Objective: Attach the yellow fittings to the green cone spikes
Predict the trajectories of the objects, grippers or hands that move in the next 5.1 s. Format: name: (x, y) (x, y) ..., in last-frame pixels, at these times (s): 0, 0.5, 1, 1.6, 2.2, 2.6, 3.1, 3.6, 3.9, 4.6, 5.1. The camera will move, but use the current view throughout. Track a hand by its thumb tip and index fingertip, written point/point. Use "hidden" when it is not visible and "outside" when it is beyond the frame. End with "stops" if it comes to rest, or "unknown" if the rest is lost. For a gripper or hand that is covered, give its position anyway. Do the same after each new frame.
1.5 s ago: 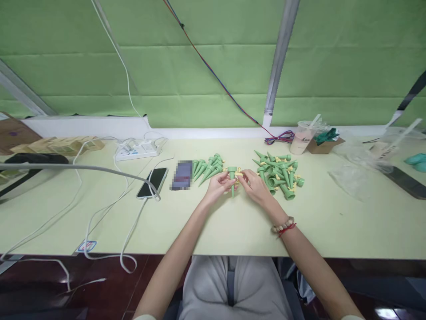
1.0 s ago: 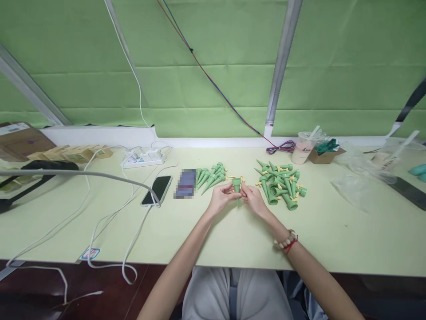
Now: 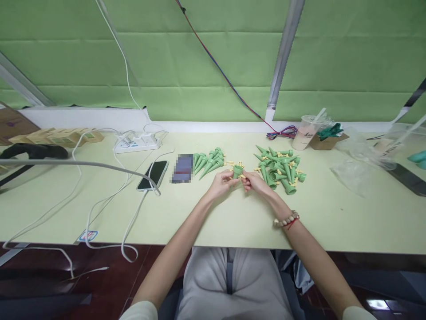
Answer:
small yellow fitting: (242, 176) (239, 169) (241, 173) (238, 169) (242, 172) (244, 171) (242, 170) (241, 171) (242, 168) (239, 168) (237, 168)
left hand: (242, 180)/(231, 185) (242, 173)/(239, 176) (240, 175)/(232, 183) (238, 170)/(234, 175) (244, 178)/(234, 183) (245, 177)/(238, 181) (242, 174)/(240, 181) (242, 177)/(235, 183) (243, 175)/(239, 179) (242, 173)/(240, 174) (236, 166)/(233, 176)
right hand: (238, 167)/(245, 181) (241, 169)/(241, 176) (241, 164)/(243, 180) (238, 172)/(236, 169) (241, 171)/(246, 181) (241, 164)/(250, 177) (242, 170)/(242, 176) (242, 167)/(243, 182) (243, 164)/(242, 180) (239, 175)/(237, 176) (239, 170)/(236, 170)

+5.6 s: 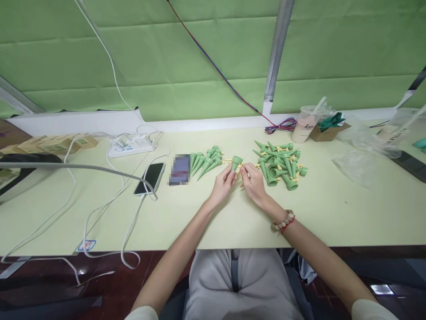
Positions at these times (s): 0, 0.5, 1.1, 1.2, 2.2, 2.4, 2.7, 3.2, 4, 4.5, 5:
green cone spike: (235, 164) (235, 165) (238, 166) (236, 165) (221, 160) (221, 161) (219, 161) (219, 162) (223, 163) (227, 163) (231, 164)
small yellow fitting: hidden hidden hidden hidden hidden hidden hidden (235, 173) (238, 164) stops
left hand: (239, 170)/(240, 165) (238, 170)/(239, 167) (241, 172)/(241, 164) (239, 171)/(240, 166) (229, 163)/(224, 161) (230, 164)/(222, 162) (230, 164)/(223, 168) (231, 165)/(225, 166) (222, 157)/(232, 161) (227, 162)/(235, 163) (234, 166)/(234, 173)
right hand: (241, 167)/(239, 175) (238, 164)/(240, 174) (241, 160)/(245, 177) (240, 163)/(243, 176) (241, 172)/(238, 170) (239, 173)/(237, 174) (237, 176)/(235, 176) (237, 176)/(233, 174) (240, 165)/(238, 162) (237, 168)/(236, 165) (235, 170)/(236, 165)

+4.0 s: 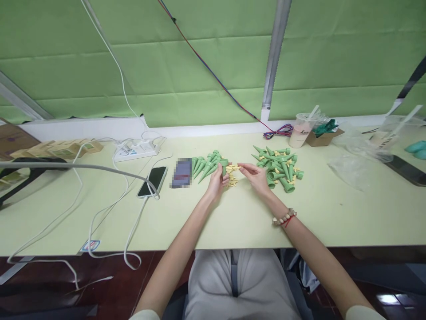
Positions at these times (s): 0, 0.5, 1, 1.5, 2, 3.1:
left hand: (222, 160)/(232, 164) (227, 165)/(235, 167) (233, 168)/(233, 175) (233, 168)/(232, 175) stops

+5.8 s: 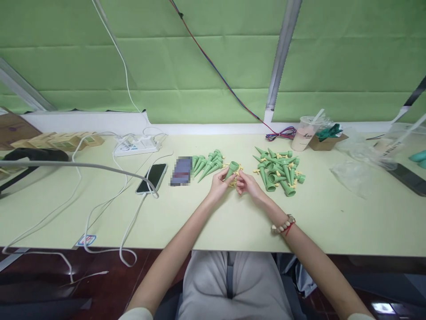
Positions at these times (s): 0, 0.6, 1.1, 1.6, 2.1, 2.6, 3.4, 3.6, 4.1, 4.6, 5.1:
green cone spike: (232, 170) (230, 170) (231, 169) (231, 169) (231, 171) (229, 170) (230, 172) (231, 173) (244, 167) (244, 169) (248, 171)
small yellow fitting: (238, 172) (237, 171) (238, 171) (238, 171) (237, 172) (236, 171) (236, 172) (238, 171) (253, 165) (250, 169) (262, 156)
left hand: (239, 175)/(235, 173) (239, 174)/(236, 175) (239, 174)/(236, 172) (238, 174)/(238, 172) (238, 176)/(238, 173) (237, 173)/(236, 173) (239, 176)/(227, 183) (238, 175)/(236, 179) (230, 171)/(230, 165) (212, 175)/(218, 167) (209, 175)/(213, 168)

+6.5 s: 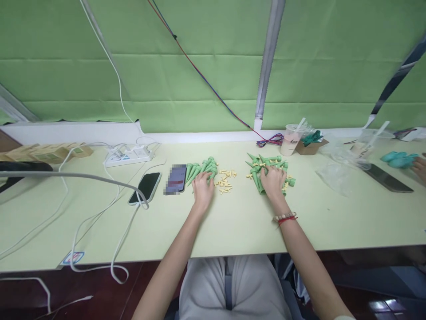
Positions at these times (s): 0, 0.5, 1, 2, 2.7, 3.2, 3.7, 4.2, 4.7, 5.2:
green cone spike: (211, 176) (213, 177) (213, 177) (215, 178) (216, 176) (220, 175) (225, 178) (230, 179) stops
small yellow fitting: hidden hidden hidden hidden (232, 184) (237, 175) (235, 174) (235, 177) stops
left hand: (211, 179)/(215, 174) (207, 184)/(215, 177) (209, 182)/(212, 176) (209, 184)/(212, 177) (232, 179)/(225, 176) (232, 180)/(225, 174) (236, 186)/(224, 166) (236, 183)/(231, 167) (235, 185)/(230, 169) (236, 185)/(229, 172)
right hand: (264, 168)/(263, 167) (250, 171)/(247, 165) (245, 177)/(240, 172) (231, 190)/(227, 186) (233, 191)/(230, 188) (236, 175)/(238, 173) (237, 173)/(237, 171) (234, 175)/(235, 179) stops

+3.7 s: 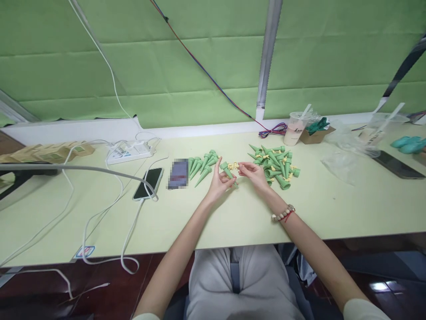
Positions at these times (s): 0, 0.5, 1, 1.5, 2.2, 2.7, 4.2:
left hand: (239, 178)/(225, 159) (238, 176)/(232, 160) (237, 177)/(232, 162) (238, 178)/(231, 165) (235, 173)/(231, 167) (232, 173)/(234, 171) (234, 173)/(235, 163)
right hand: (239, 166)/(238, 164) (236, 167)/(237, 172) (236, 168)/(237, 172) (235, 169)/(236, 173) (235, 168)/(234, 169) (235, 171)/(235, 174) (235, 170)/(240, 181)

